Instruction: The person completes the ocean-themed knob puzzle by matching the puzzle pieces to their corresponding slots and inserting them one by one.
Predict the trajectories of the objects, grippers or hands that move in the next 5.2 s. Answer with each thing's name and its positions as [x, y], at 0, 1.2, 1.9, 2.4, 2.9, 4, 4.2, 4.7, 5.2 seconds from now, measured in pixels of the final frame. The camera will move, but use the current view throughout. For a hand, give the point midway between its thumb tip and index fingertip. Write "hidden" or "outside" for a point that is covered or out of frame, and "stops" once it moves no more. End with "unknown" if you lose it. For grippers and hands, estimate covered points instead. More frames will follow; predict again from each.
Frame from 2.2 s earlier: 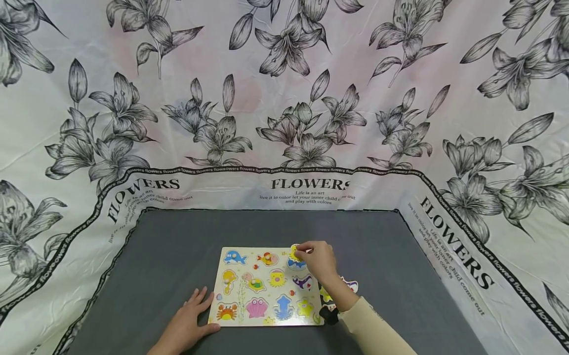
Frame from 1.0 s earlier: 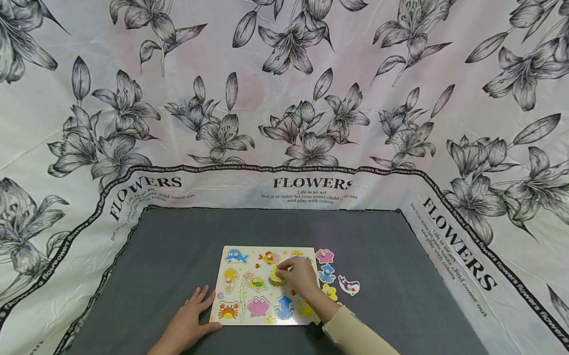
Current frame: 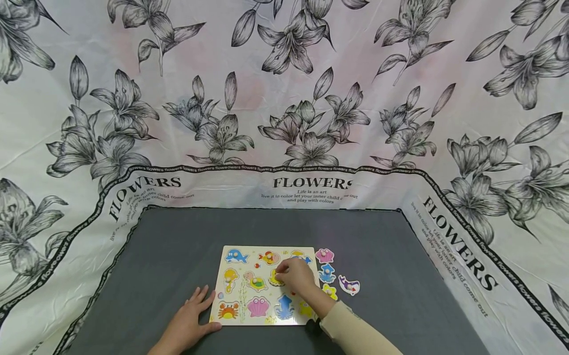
purple dolphin puzzle piece: [349, 286] [349, 286] [349, 286] [349, 286] hidden [347, 284] [346, 284] [338, 271] [322, 268]
right hand: [280, 274] [279, 274] [280, 271] [295, 261] [326, 260] [350, 285] [351, 284] [341, 272] [323, 269]

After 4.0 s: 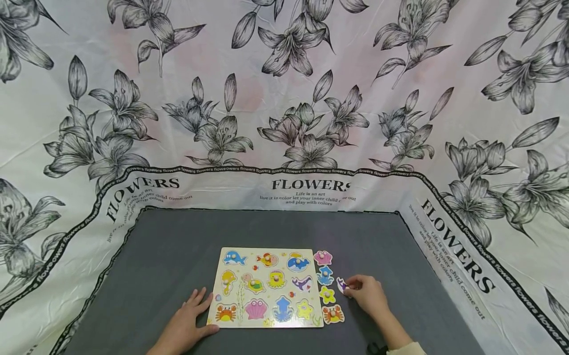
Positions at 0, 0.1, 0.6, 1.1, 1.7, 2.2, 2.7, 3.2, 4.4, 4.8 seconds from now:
purple dolphin puzzle piece: [346, 287] [346, 287] [337, 274] [322, 271] [302, 281] stops
right hand: [349, 287] [350, 287] [341, 275] [323, 272] [306, 280] [305, 284] [305, 285] [313, 275] [333, 306] [334, 315]

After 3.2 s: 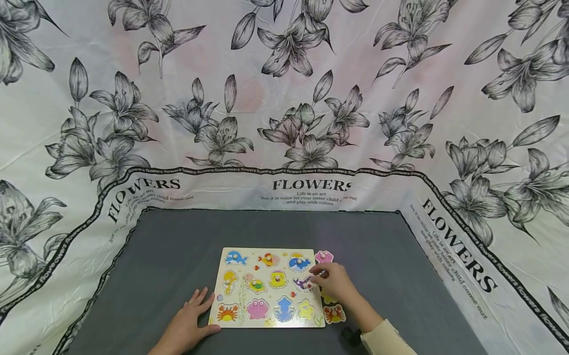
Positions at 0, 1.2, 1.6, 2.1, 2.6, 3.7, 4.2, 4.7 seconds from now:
orange crab puzzle piece: [334, 314] [334, 314] [335, 315] [335, 312] [325, 299] [275, 287] [256, 288] [234, 296]
right hand: [314, 275] [335, 306] [335, 315] [337, 312] [325, 299] [277, 288] [258, 289] [237, 297]

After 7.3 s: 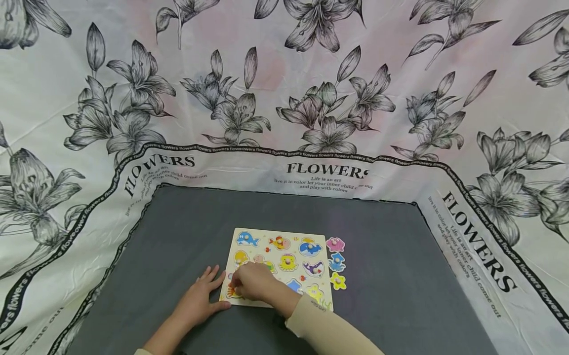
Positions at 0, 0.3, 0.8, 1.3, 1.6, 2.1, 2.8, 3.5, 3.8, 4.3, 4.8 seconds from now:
pink octopus puzzle piece: [335, 245] [335, 245] [335, 245] [335, 245] [335, 245] [335, 245] [335, 245] [335, 245] [335, 244] [325, 245] [313, 249]
right hand: [241, 289] [240, 289] [239, 289] [255, 269] [275, 258] [311, 243] [337, 240] [337, 241] [338, 239] [327, 242] [314, 246]

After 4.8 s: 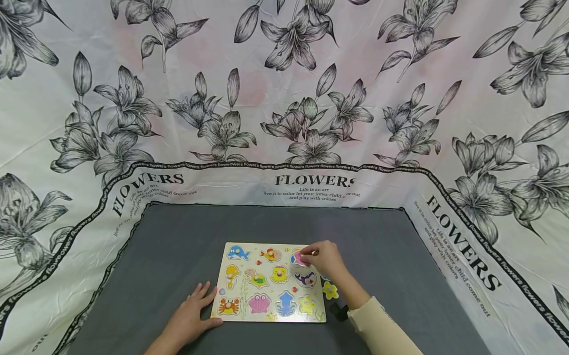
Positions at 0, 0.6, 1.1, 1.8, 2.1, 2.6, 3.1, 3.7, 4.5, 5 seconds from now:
pink octopus puzzle piece: [302, 257] [281, 271] [266, 288] [258, 301] stops
right hand: [304, 255] [281, 269] [268, 284] [260, 299] [260, 301] [258, 300] [265, 287] [297, 265] [330, 262] [331, 267]

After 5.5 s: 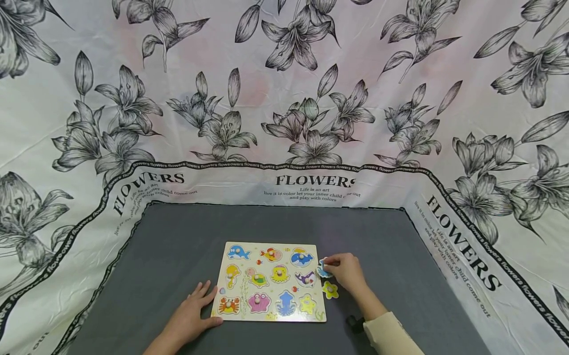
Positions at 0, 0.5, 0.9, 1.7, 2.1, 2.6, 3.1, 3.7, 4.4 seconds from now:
blue squid puzzle piece: [325, 267] [314, 270] [301, 282] [286, 298] stops
right hand: [328, 264] [316, 266] [304, 278] [289, 293] [286, 297] [284, 297] [296, 283] [320, 275] [331, 286]

